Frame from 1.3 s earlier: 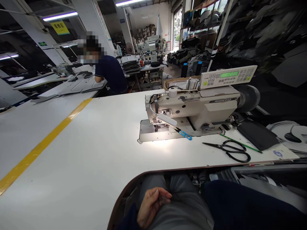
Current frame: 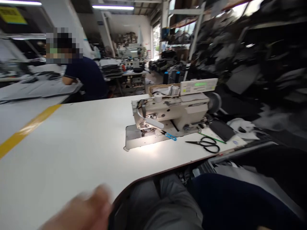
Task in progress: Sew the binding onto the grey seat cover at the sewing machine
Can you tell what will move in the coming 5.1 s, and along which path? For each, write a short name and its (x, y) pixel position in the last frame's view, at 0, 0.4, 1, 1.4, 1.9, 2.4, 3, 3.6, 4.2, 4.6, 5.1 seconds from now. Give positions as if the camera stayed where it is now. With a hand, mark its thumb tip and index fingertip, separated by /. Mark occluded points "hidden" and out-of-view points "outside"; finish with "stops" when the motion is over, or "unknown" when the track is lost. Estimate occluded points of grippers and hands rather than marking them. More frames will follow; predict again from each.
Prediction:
smartphone: hidden hidden outside (201, 177) (155, 174) (151, 171) stops

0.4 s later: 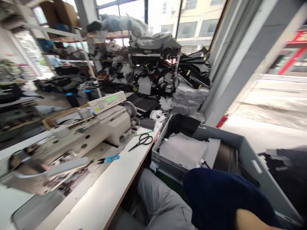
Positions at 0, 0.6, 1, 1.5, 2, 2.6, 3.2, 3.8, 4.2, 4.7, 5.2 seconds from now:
smartphone: hidden (187, 139) (143, 169) (106, 216) (99, 219) stops

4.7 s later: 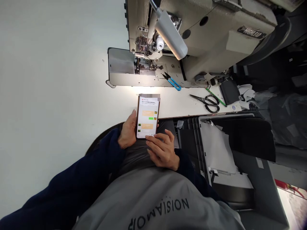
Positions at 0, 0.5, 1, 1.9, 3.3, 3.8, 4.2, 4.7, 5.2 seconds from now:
right hand: (150, 148)/(146, 144) (148, 148)/(145, 142) (151, 148)/(148, 142) (155, 150)/(151, 147) (154, 143)/(151, 137) (157, 148)/(153, 145) (156, 149)/(152, 146) (148, 151)/(145, 146) (145, 149)/(141, 143)

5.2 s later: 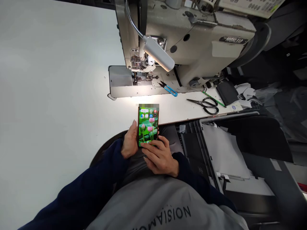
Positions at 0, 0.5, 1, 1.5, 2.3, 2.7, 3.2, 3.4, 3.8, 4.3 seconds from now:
smartphone: (148, 126) (150, 127) (150, 128) (150, 128) (130, 132) (97, 143) (115, 135) (120, 132) (118, 134) (105, 181)
left hand: (136, 120)/(154, 123) (137, 122)/(151, 121) (137, 122)/(151, 121) (138, 122)/(151, 120) (114, 127)/(133, 123) (74, 145)/(100, 133) (92, 139)/(114, 127) (99, 136)/(119, 124) (98, 144)/(113, 128) (82, 207)/(98, 174)
right hand: (146, 156)/(142, 151) (155, 137)/(153, 128) (156, 130)/(154, 124) (160, 127)/(157, 121) (131, 134)/(127, 130) (86, 139)/(78, 136) (120, 132)/(113, 132) (132, 128)/(124, 129) (122, 131)/(113, 133) (92, 189)/(81, 196)

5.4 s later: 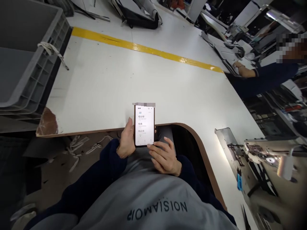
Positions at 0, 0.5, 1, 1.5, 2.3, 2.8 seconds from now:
smartphone: (144, 125) (154, 126) (157, 131) (150, 140) (149, 142) (149, 144)
left hand: (132, 118)/(151, 120) (142, 119)/(160, 123) (144, 125)/(161, 127) (138, 135)/(151, 133) (138, 137)/(150, 135) (138, 139)/(151, 137)
right hand: (155, 159)/(150, 153) (161, 153)/(157, 148) (162, 155)/(158, 151) (160, 141)/(156, 137) (157, 140)/(153, 134) (155, 150)/(151, 146)

